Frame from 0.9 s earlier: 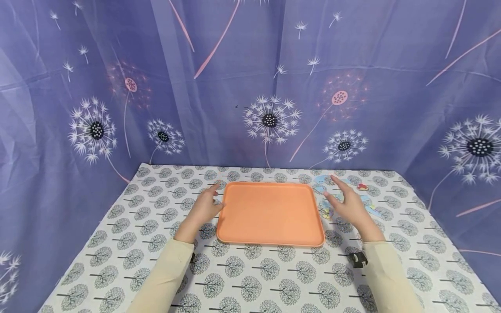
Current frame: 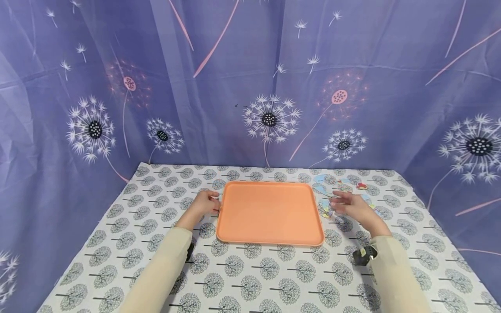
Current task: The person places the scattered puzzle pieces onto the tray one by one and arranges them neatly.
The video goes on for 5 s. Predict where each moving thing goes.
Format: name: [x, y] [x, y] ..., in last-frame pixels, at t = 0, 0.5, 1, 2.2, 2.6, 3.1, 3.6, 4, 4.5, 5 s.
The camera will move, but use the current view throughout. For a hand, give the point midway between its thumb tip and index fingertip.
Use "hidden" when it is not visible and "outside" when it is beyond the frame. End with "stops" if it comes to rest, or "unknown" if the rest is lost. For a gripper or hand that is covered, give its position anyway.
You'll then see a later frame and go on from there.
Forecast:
blue and yellow puzzle piece: [325, 208] [325, 208] [324, 207] [325, 206] [322, 202] [308, 193] [283, 185] [270, 180] [253, 179] [239, 185]
right hand: [334, 198] [332, 205] [329, 208] [330, 204] [327, 198] [314, 190] [289, 181] [276, 177] [259, 176] [245, 182]

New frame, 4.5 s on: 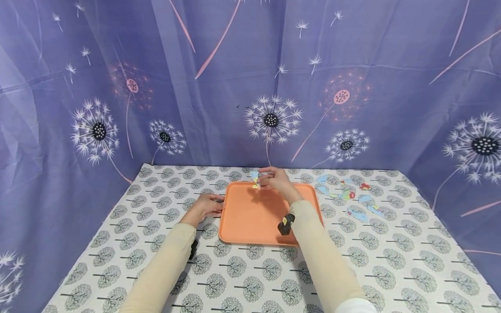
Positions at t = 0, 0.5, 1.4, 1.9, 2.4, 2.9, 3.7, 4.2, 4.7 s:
blue and yellow puzzle piece: [255, 179] [241, 186] [237, 192] stops
right hand: [261, 177] [247, 182] [242, 188] [242, 189] [241, 190] [243, 187] [261, 177] [278, 173] [300, 172]

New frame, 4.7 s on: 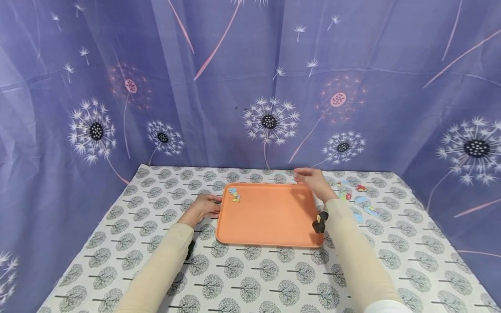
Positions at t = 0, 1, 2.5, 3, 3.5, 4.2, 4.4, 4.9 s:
curved light blue puzzle piece: [320, 191] [320, 191] [320, 191] [320, 190] [320, 188] [307, 184] [302, 184] [289, 183]
right hand: [298, 174] [324, 183] [324, 190] [324, 188] [323, 184] [312, 179] [308, 178] [296, 178]

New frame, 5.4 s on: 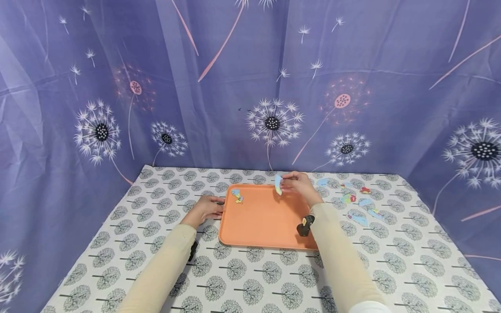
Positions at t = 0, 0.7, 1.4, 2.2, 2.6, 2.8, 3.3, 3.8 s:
curved light blue puzzle piece: [278, 184] [262, 188] [249, 193] stops
right hand: [285, 180] [268, 183] [254, 188] [252, 191] [253, 191] [253, 191] [253, 191] [259, 183]

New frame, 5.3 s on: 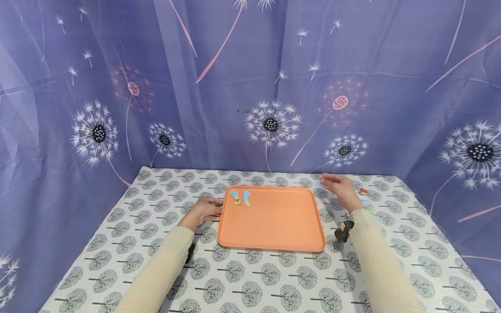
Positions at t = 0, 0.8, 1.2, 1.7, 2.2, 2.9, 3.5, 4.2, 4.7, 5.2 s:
green and red puzzle piece: [348, 200] [348, 200] [348, 200] [346, 200] [345, 198] [338, 191] [322, 185] [295, 184] [275, 189] [261, 193]
right hand: [325, 178] [349, 185] [352, 192] [350, 197] [349, 196] [345, 189] [329, 184] [302, 184] [282, 188] [267, 192]

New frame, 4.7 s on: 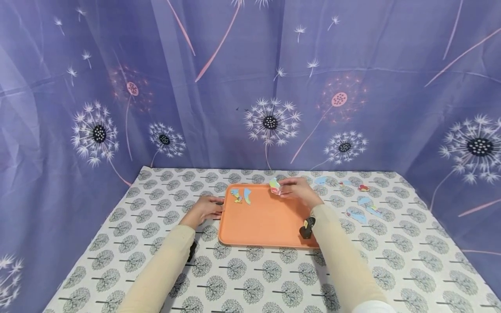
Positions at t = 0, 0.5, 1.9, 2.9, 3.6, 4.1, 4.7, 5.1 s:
green and red puzzle piece: [275, 187] [261, 191] [257, 194] stops
right hand: [282, 186] [268, 190] [264, 192] [282, 182] [317, 181] [346, 190] [361, 209] [358, 215]

